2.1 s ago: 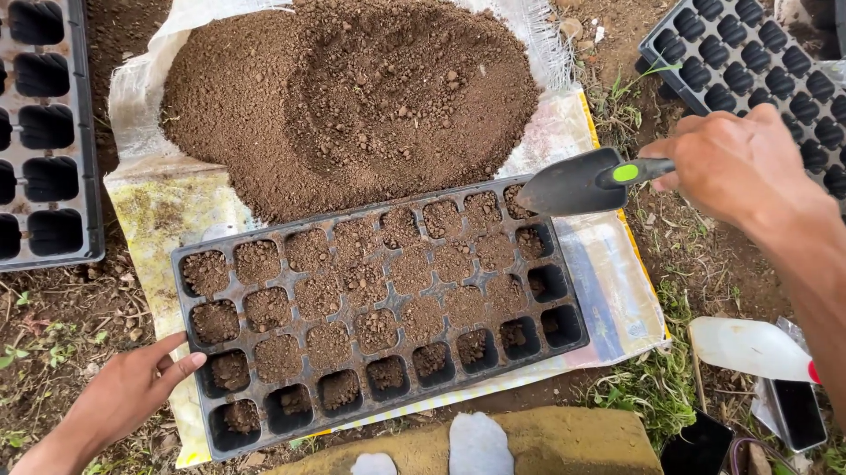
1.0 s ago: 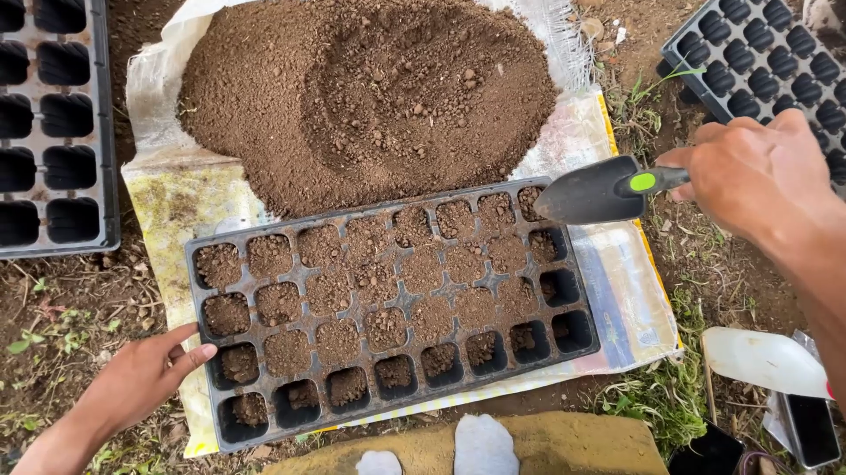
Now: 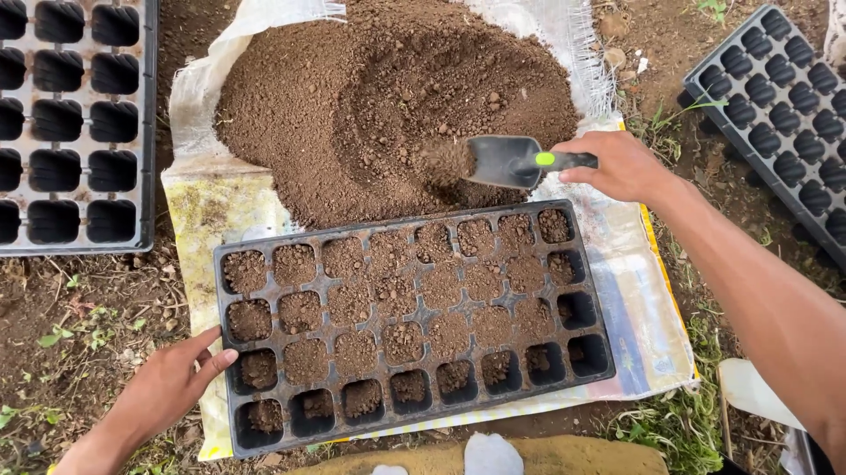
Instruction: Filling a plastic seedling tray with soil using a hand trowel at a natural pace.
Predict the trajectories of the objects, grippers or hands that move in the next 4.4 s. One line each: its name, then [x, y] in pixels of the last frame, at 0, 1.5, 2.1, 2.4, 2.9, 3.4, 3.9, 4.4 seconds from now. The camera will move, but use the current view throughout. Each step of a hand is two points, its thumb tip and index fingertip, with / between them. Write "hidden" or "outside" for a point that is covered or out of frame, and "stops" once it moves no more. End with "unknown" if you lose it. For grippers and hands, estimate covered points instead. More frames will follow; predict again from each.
dark hand trowel with green accents: [531, 161] [476, 161] [455, 159] [462, 165] [520, 112] [510, 130] [512, 141] [509, 190]
right hand: [565, 178]/[550, 155] [504, 180]/[498, 159] [478, 182]/[479, 166] [486, 193]/[485, 173] [535, 156]/[533, 129] [524, 173]/[522, 146] [527, 190]/[523, 158] [537, 221]/[529, 193]

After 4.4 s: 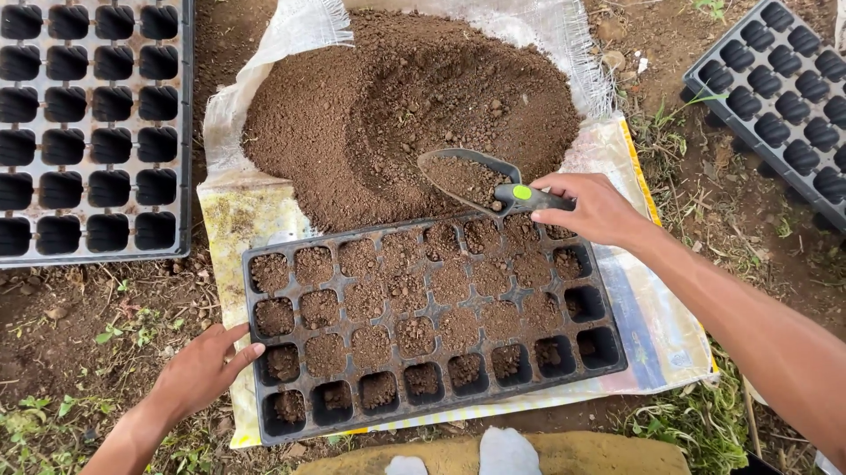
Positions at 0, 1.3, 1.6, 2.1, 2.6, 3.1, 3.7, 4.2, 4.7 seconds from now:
dark hand trowel with green accents: [510, 190] [675, 235] [673, 235] [683, 236] [678, 245] [686, 256] [670, 278] [655, 213] [643, 249]
right hand: [538, 218]/[530, 192] [725, 244]/[705, 218] [725, 245]/[707, 216] [731, 244]/[709, 220] [722, 255]/[696, 236] [727, 269]/[708, 254] [749, 295]/[725, 273] [678, 224]/[686, 216] [678, 253]/[670, 249]

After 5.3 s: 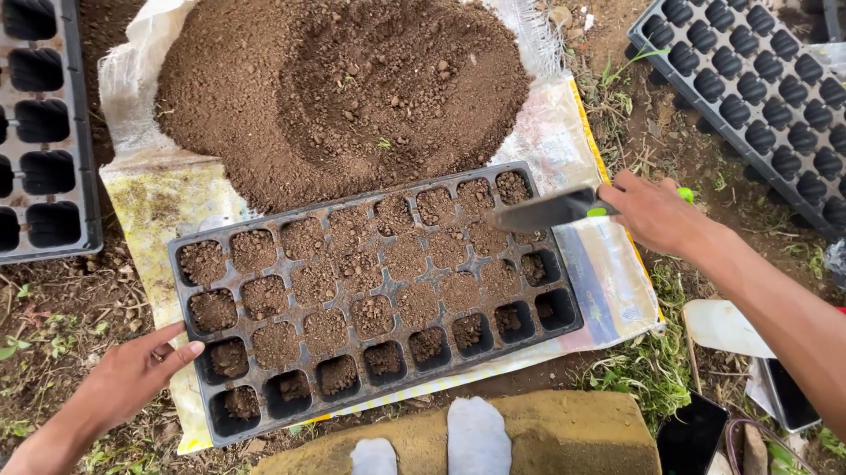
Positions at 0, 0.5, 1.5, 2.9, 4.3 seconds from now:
dark hand trowel with green accents: [588, 203] [589, 205] [461, 124] [452, 135] [280, 324]
right hand: [611, 215]/[607, 208] [617, 218]/[611, 217] [491, 143]/[469, 125] [472, 167]/[461, 127] [308, 317]/[305, 309]

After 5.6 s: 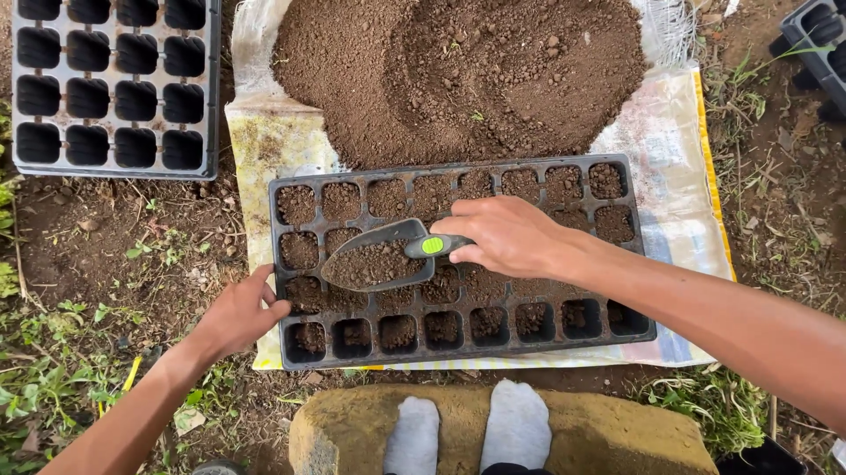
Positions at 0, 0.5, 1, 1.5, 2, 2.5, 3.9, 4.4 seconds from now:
dark hand trowel with green accents: [420, 248] [389, 234] [381, 236] [407, 231] [407, 264] [403, 272] [414, 273] [341, 311]
left hand: [287, 308]/[273, 273] [282, 302]/[279, 295] [290, 281]/[290, 244] [314, 289]/[307, 249] [302, 310]/[304, 270] [303, 332]/[311, 293] [319, 341]/[310, 287] [262, 324]/[266, 306]
right hand: [455, 251]/[441, 233] [419, 229]/[409, 219] [416, 238]/[403, 220] [439, 239]/[428, 218] [437, 264]/[428, 249] [437, 275]/[428, 258] [450, 272]/[434, 257] [389, 334]/[396, 327]

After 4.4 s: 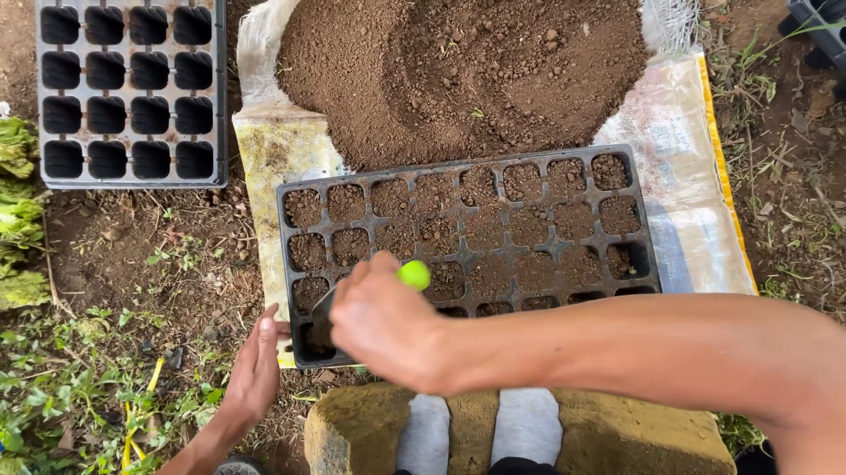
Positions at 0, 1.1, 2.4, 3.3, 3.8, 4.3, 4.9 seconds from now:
dark hand trowel with green accents: [337, 303] [525, 98] [525, 123] [402, 285] [360, 302] [362, 304] [401, 282]
left hand: [267, 319]/[274, 303] [282, 345]/[285, 346] [274, 332]/[270, 328] [279, 351]/[294, 347] [302, 340]/[288, 348] [308, 347]/[283, 346] [321, 346]/[283, 342]
right hand: [385, 325]/[391, 318] [559, 114]/[552, 81] [547, 147]/[542, 117] [433, 279]/[412, 265] [395, 296]/[390, 286] [413, 274]/[422, 260] [431, 277]/[417, 263]

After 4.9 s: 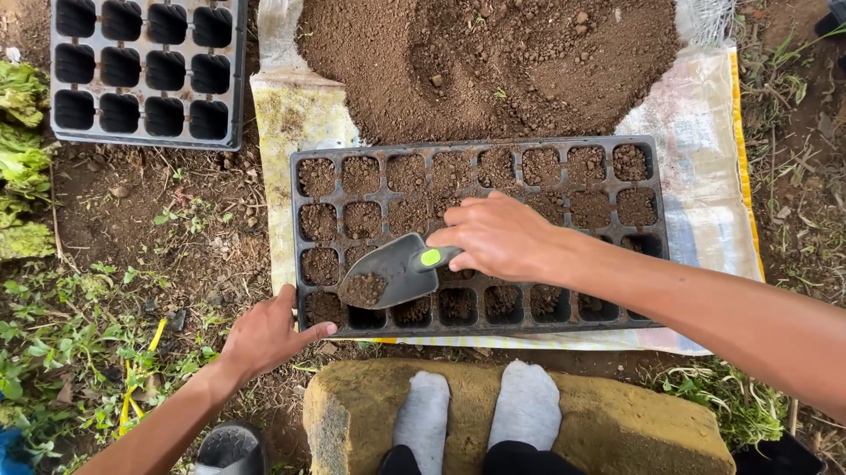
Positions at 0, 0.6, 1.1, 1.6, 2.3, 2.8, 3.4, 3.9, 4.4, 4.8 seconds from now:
dark hand trowel with green accents: [420, 261] [444, 268] [411, 259] [429, 248] [366, 232] [420, 241] [455, 257] [413, 286] [383, 293] [381, 304]
left hand: [334, 320]/[295, 313] [319, 295]/[301, 317] [322, 292]/[302, 319] [318, 291]/[301, 317] [298, 280]/[302, 322] [291, 273]/[299, 329] [277, 268]/[298, 313] [243, 245]/[264, 262] [234, 273]/[267, 298] [250, 274]/[286, 287]
right hand: [451, 258]/[437, 243] [426, 298]/[426, 293] [467, 241]/[444, 233] [474, 229]/[450, 228] [408, 231]/[389, 219] [464, 229]/[443, 227] [500, 259]/[475, 247] [458, 290]/[435, 277] [425, 304]/[402, 286] [444, 293]/[422, 277]

